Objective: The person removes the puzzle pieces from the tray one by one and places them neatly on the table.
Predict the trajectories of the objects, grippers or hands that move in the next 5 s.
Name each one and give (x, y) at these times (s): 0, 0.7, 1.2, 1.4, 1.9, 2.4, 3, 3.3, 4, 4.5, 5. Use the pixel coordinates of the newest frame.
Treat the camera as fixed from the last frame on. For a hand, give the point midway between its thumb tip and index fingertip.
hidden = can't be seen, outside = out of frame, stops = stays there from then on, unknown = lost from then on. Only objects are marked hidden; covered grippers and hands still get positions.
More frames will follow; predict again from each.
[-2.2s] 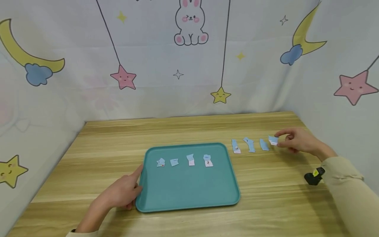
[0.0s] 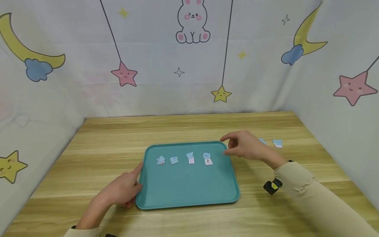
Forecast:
blue and white puzzle piece with red mark: (208, 159) (208, 159) (208, 159) (207, 159) (207, 159) (207, 158) (222, 149) (232, 150) (242, 163) (242, 165) (241, 166)
right hand: (218, 147) (207, 158) (206, 159) (206, 159) (206, 159) (206, 158) (221, 150) (230, 150) (240, 163) (240, 165) (240, 160)

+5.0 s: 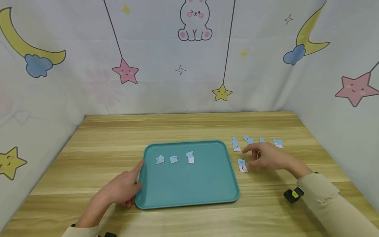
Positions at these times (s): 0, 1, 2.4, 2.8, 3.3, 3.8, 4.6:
right hand: (241, 159) (210, 152) (188, 157) (188, 157) (188, 156) (190, 157) (192, 158)

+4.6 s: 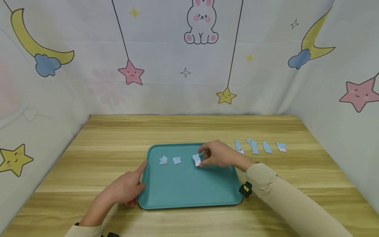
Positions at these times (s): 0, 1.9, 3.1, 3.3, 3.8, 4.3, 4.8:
blue and pale pink puzzle piece: (197, 159) (214, 157) (242, 157) (245, 158) (254, 161) (259, 163) (261, 165)
right hand: (196, 159) (213, 157) (241, 159) (243, 159) (251, 160) (257, 163) (258, 165)

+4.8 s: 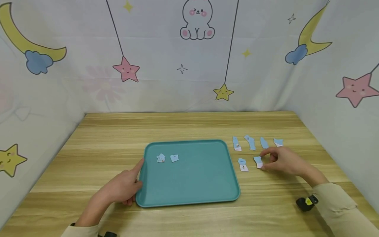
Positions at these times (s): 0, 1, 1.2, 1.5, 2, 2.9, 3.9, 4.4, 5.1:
right hand: (255, 161) (251, 155) (241, 151) (226, 146) (203, 147) (179, 156) (173, 157) (173, 158) (176, 155)

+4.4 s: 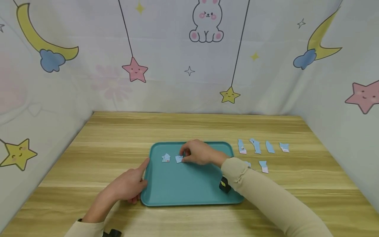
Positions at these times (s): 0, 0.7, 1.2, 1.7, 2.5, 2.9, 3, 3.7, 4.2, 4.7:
small squarish blue puzzle piece: (179, 159) (182, 156) (188, 155) (191, 154) (201, 154) (207, 155) (209, 155) (229, 156) (247, 156) (259, 156)
right hand: (178, 158) (182, 156) (187, 154) (191, 154) (200, 154) (206, 155) (208, 155) (227, 156) (244, 157) (256, 156)

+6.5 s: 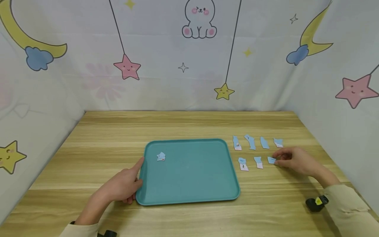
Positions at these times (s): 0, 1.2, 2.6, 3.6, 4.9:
right hand: (268, 158) (238, 145) (191, 150) (171, 156) (160, 156)

